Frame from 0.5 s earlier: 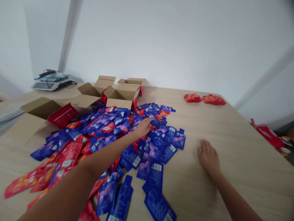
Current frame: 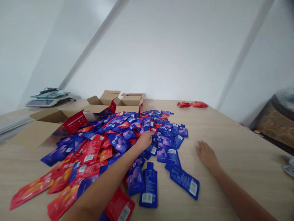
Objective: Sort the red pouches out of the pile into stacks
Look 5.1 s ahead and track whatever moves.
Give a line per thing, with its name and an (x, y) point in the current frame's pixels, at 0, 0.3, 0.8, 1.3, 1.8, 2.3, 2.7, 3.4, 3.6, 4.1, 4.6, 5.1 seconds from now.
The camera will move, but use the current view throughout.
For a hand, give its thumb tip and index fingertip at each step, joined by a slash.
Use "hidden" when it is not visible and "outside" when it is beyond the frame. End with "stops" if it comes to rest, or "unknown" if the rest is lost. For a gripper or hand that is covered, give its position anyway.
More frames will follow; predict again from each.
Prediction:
red pouch: hidden (157, 125) (158, 124) (160, 126) (180, 135) (189, 142) (193, 146) (193, 153) (199, 156) (203, 152) stops
red pouch: hidden hidden (147, 133) (147, 133) (147, 133) (147, 133) (147, 133) (147, 133) (153, 131) (165, 129) (185, 143) (181, 139)
left hand: (151, 136)/(155, 135) (162, 134)/(161, 132) (158, 134)/(158, 131) (161, 130)/(159, 131) (167, 133)/(167, 137) (184, 146)/(180, 147) (185, 149)/(186, 154) (180, 152)/(180, 165) (159, 138)/(157, 138) (160, 136)/(161, 137) (187, 151)/(181, 146) (181, 139)/(181, 143)
right hand: (198, 147)/(200, 142) (199, 148)/(199, 143) (199, 149)/(199, 143) (199, 148)/(198, 143) (185, 144)/(180, 141) (189, 143)/(185, 145) (195, 142)/(192, 148) (193, 141)/(194, 151) (192, 140)/(196, 151) (185, 136)/(183, 132) (190, 139)/(187, 144) (188, 142)/(187, 145)

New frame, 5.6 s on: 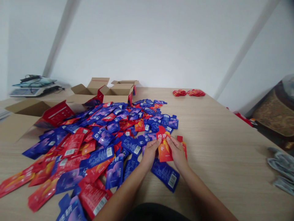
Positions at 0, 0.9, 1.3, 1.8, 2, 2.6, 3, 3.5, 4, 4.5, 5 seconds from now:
red pouch: (164, 145) (165, 158) (170, 164) (180, 149) (180, 151) (190, 145) stops
red pouch: (140, 125) (140, 125) (140, 125) (140, 125) (140, 126) (166, 135) (167, 145) (164, 152) (166, 157) (169, 158) (185, 145)
left hand: (160, 139)/(163, 148) (161, 139)/(161, 145) (162, 139)/(161, 143) (149, 130)/(148, 134) (142, 131)/(140, 124) (156, 144)/(165, 137) (162, 140)/(161, 133) (165, 137)/(159, 140) (166, 134)/(157, 142) (166, 135)/(162, 142) (152, 123)/(151, 133)
right hand: (167, 138)/(163, 139) (165, 142)/(162, 145) (164, 142)/(163, 147) (184, 137)/(181, 137) (181, 138)/(182, 135) (170, 137)/(164, 135) (168, 138)/(164, 138) (163, 144)/(158, 145) (164, 144)/(163, 148) unknown

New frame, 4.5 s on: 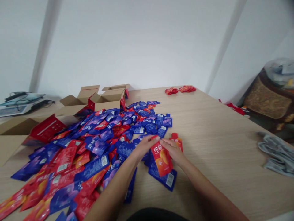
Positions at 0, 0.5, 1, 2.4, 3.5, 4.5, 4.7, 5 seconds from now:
red pouch: (161, 158) (179, 142) (175, 145) stops
red pouch: hidden hidden hidden (153, 152) (163, 158) (163, 154) (167, 151) (168, 151)
left hand: (158, 135)/(156, 143) (145, 125)/(145, 135) (141, 122)/(142, 117) (153, 130)/(156, 136) (162, 139)/(162, 144) (158, 145)/(158, 151) (160, 148)/(157, 155) (155, 144)/(154, 153)

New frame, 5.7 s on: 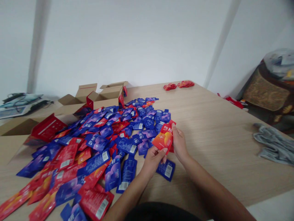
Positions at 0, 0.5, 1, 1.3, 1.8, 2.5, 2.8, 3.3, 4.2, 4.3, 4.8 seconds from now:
red pouch: (164, 138) (189, 134) (179, 137) (180, 135) (187, 137) stops
red pouch: hidden hidden hidden (132, 110) (132, 108) (165, 124) (165, 131) (167, 135) (188, 136) (191, 136) (183, 135)
left hand: (167, 149)/(165, 156) (160, 142)/(160, 145) (136, 122)/(137, 117) (134, 116)/(135, 111) (134, 112)/(135, 110) (157, 128)/(159, 130) (167, 136)/(168, 145) (167, 142)/(169, 149) (165, 132)/(166, 143) (160, 129)/(161, 138) (137, 121)/(138, 121)
right hand: (173, 125)/(170, 134) (188, 124)/(190, 131) (181, 126)/(182, 126) (182, 126)/(181, 126) (183, 126)/(181, 125) (169, 126)/(166, 126) (170, 126)/(169, 126) (171, 125)/(170, 126) unknown

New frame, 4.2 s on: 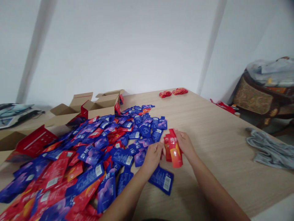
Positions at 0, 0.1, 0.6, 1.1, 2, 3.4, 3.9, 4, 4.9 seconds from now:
red pouch: (185, 144) (188, 144) (180, 143) (174, 142) stops
red pouch: hidden hidden hidden (130, 125) (163, 143) (185, 139) (182, 161) stops
left hand: (162, 140)/(164, 152) (156, 137)/(159, 148) (134, 130)/(135, 130) (129, 127)/(132, 125) (153, 141)/(160, 151) (155, 137)/(154, 146) (135, 125)/(136, 125) (135, 122)/(136, 121) (143, 115)/(145, 115)

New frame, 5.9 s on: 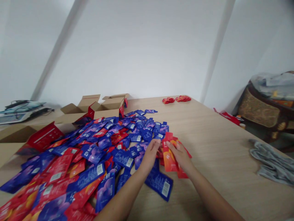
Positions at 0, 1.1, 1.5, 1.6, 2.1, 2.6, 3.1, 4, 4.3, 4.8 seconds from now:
red pouch: (170, 153) (172, 150) (173, 152) (173, 152) (182, 147) (182, 147) (182, 147) (182, 147) (173, 151) (173, 149)
red pouch: (119, 137) (120, 132) (123, 130) (123, 130) (140, 133) (162, 150) (166, 148) (191, 158) (184, 154) (181, 152)
blue pouch: (159, 183) (159, 183) (159, 183) (159, 183) (159, 183) (159, 183) (159, 183) (149, 175) (141, 178) (139, 179)
left hand: (162, 142)/(162, 147) (124, 139)/(125, 135) (125, 136)/(126, 137) (124, 136)/(125, 136) (132, 122)/(132, 123) (161, 137)/(157, 137) (152, 131)/(161, 137) (153, 185)/(158, 177) (162, 154)/(160, 152) (169, 150)/(165, 147)
right hand: (166, 144)/(166, 149) (176, 143)/(175, 140) (177, 142)/(175, 140) (177, 142)/(175, 139) (174, 140)/(172, 135) (161, 149)/(159, 148) (167, 145)/(166, 150) (192, 154)/(192, 155) (187, 152)/(186, 152) (176, 153)/(185, 145)

